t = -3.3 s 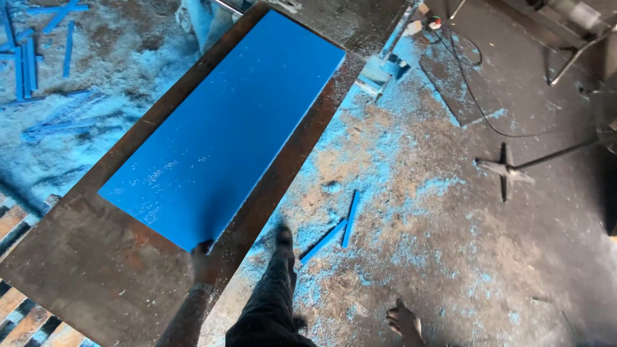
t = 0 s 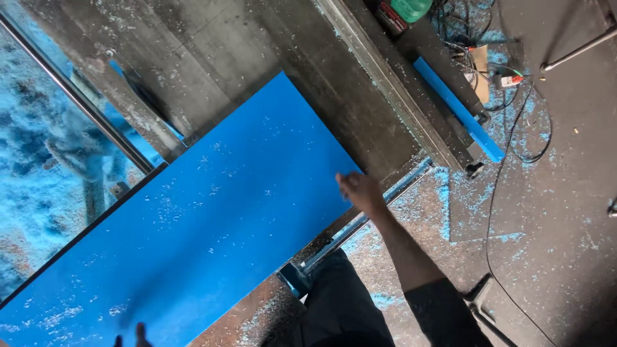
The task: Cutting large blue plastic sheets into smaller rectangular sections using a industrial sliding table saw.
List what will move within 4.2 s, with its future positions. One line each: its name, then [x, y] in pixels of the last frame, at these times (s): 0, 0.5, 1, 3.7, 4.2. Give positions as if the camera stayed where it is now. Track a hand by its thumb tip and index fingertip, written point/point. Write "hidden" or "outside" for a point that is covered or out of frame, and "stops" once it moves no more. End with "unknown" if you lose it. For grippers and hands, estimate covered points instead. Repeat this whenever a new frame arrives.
large blue plastic sheet: [193, 236] [188, 227] [185, 223] hidden [220, 156]
left hand: [158, 314]/[133, 326] [213, 317]/[202, 318] [121, 321]/[110, 332] unknown
right hand: [336, 174]/[345, 191] [283, 61]/[285, 73] [376, 201]/[387, 218] [385, 161]/[388, 174] [359, 127]/[357, 144]

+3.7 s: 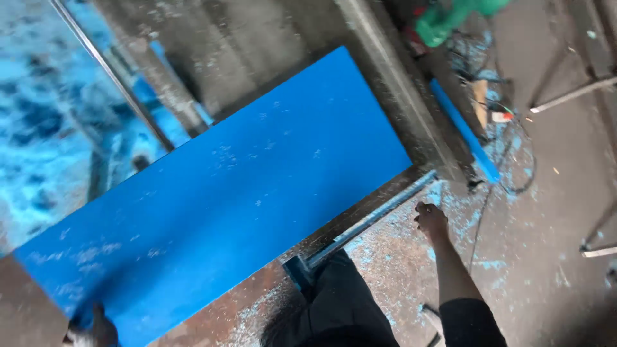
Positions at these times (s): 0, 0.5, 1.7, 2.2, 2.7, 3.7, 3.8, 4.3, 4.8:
large blue plastic sheet: hidden [264, 188] [266, 186] [253, 185] [242, 175] [239, 179] [241, 177] [241, 174] [239, 172]
rusty metal sliding saw table: [29, 313] [29, 313] [29, 313] [29, 313] [29, 313] [29, 313] [29, 313] [84, 300] [75, 316]
right hand: [418, 202]/[419, 212] [399, 171]/[393, 185] [377, 199]/[403, 175] [362, 215]/[369, 175] [360, 207]/[367, 165] [349, 195]/[347, 155] [351, 195]/[349, 155] [358, 195]/[359, 155] [355, 191]/[353, 150]

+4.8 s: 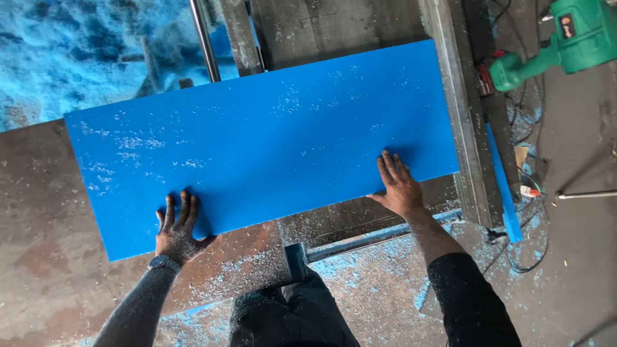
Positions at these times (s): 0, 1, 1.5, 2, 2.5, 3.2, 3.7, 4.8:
large blue plastic sheet: [268, 147] [268, 133] [265, 129] [261, 124] [262, 119] [267, 108] [271, 106] [265, 98]
rusty metal sliding saw table: [67, 236] [51, 235] [48, 233] [59, 227] [80, 211] [91, 204] [60, 210] [131, 251]
left hand: [216, 237]/[193, 198] [213, 230]/[189, 191] [212, 227]/[186, 188] [209, 225]/[183, 185] [211, 216]/[186, 176] [210, 205]/[186, 164] stops
right hand: [369, 198]/[380, 158] [368, 183]/[379, 145] [367, 178]/[377, 139] [365, 173]/[375, 133] [369, 173]/[379, 132] [371, 167]/[383, 125] [371, 159]/[382, 117] [372, 149]/[384, 105]

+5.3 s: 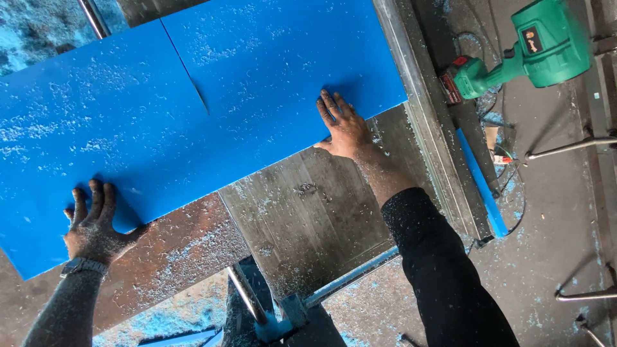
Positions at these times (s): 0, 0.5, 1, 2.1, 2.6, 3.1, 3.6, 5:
large blue plastic sheet: [191, 104] [183, 103] [186, 98] [174, 96] [172, 95] hidden hidden hidden
cut blue plastic panel: hidden hidden hidden hidden hidden [16, 135] [3, 144] [11, 99]
cut blue plastic panel: hidden hidden hidden hidden hidden [261, 19] outside outside
rusty metal sliding saw table: [39, 294] [32, 294] [7, 305] outside outside outside outside outside
left hand: [150, 226]/[108, 185] [144, 228]/[101, 186] [146, 232]/[101, 189] [142, 226]/[88, 186] [135, 219]/[77, 177] [103, 217]/[37, 172] [100, 222]/[33, 179] outside
right hand: [316, 146]/[320, 100] [314, 143]/[315, 96] [313, 139]/[311, 91] [303, 120]/[296, 69] [297, 109]/[288, 57] [297, 99]/[291, 46] [261, 14]/outside [204, 278]/[211, 274]

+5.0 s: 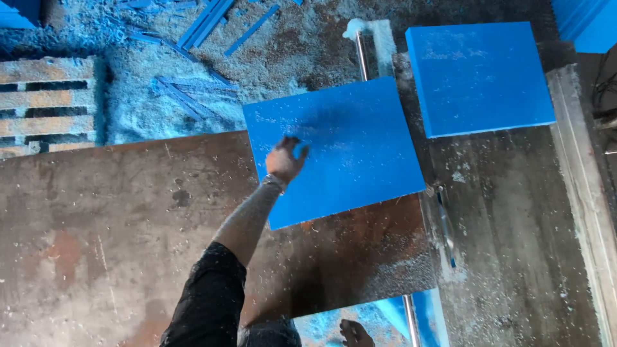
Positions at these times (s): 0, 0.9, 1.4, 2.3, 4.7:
cut blue plastic panel: [333, 149] [308, 230] [331, 219] outside outside
cut blue plastic panel: [479, 77] [479, 77] [479, 77] [479, 77] [539, 142]
left hand: [307, 149]/[297, 141] [224, 232]/[228, 250] [251, 203]/[250, 221] [414, 319]/[414, 310] [425, 121]/[419, 122]
right hand: [339, 319]/[340, 318] [365, 275]/[352, 294] [390, 294]/[379, 309] outside unknown

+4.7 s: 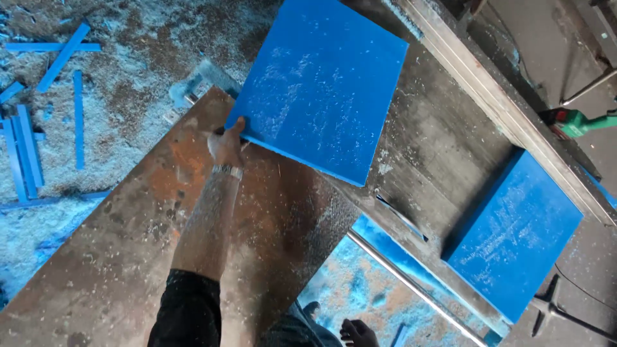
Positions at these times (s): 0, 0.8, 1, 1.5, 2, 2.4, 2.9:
cut blue plastic panel: [321, 87] outside outside outside outside outside outside
left hand: [240, 120]/[238, 123] outside outside outside outside outside outside

